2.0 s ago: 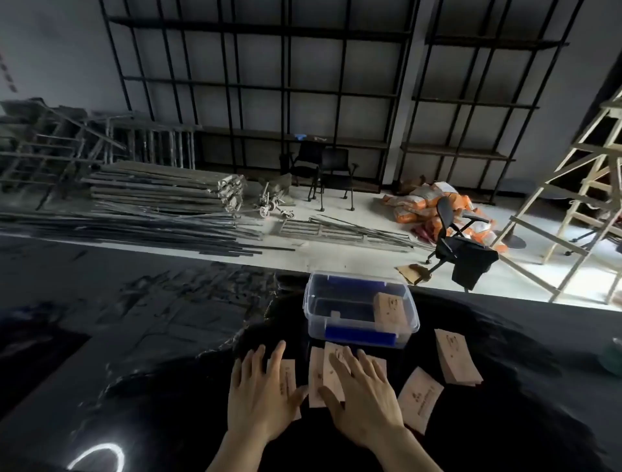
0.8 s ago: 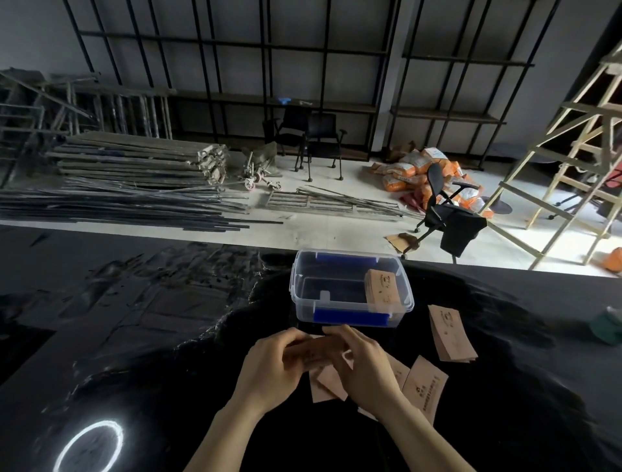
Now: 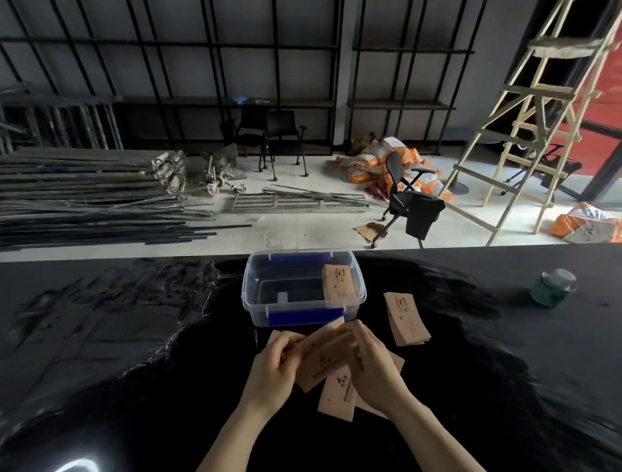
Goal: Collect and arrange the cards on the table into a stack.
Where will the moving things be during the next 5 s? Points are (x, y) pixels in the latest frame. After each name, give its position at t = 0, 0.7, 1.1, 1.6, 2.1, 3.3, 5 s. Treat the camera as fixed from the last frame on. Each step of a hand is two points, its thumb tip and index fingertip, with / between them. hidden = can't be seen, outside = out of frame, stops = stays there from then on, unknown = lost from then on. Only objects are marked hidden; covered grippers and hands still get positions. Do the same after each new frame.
stack of tan cards: (323, 354) (385, 355) (377, 357) (411, 362) (321, 345) (348, 361) (332, 341)
left hand: (302, 346)/(310, 342) (360, 382)/(337, 351) (359, 345)/(356, 333) (380, 387)/(359, 351) (300, 337)/(305, 327) (349, 355)/(335, 346) (326, 366)/(325, 324)
right hand: (348, 353)/(336, 339) (394, 348)/(390, 341) (387, 350)/(380, 349) (418, 352)/(411, 348) (321, 339)/(322, 337) (354, 359)/(346, 351) (336, 366)/(332, 326)

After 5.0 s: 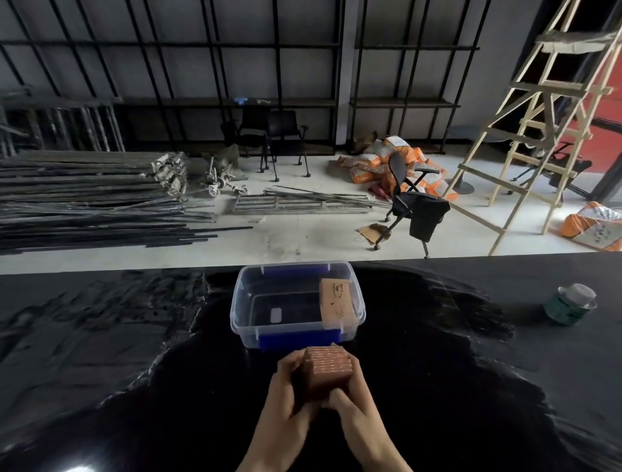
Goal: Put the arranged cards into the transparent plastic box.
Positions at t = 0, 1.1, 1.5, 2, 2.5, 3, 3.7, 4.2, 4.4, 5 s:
stack of tan cards: (327, 370) (319, 377) (316, 380) (303, 386) (302, 381) (300, 381) (308, 381) (285, 326) (285, 330) (245, 319)

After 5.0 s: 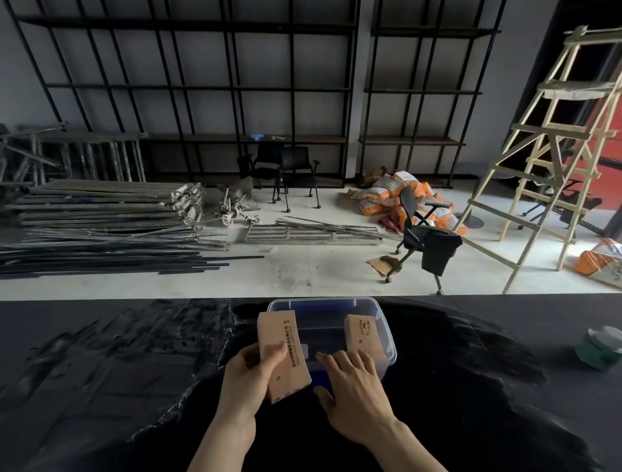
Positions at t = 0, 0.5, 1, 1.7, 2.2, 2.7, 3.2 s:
stack of tan cards: (284, 354) (308, 351) (331, 367) (337, 370) stops
clear plastic box with blue latches: (330, 339) (326, 374) (321, 372) stops
left hand: (284, 343)/(285, 347) (313, 341)/(308, 343) (336, 358)/(306, 355) (345, 363)/(329, 366) (342, 369)/(331, 361) (345, 373)/(335, 362) (345, 375)/(335, 365)
right hand: (315, 382)/(317, 347) (358, 386)/(356, 362) (411, 385)/(422, 354) (409, 385)/(421, 357) (404, 387)/(421, 357) (410, 386)/(423, 357) (409, 385)/(422, 356)

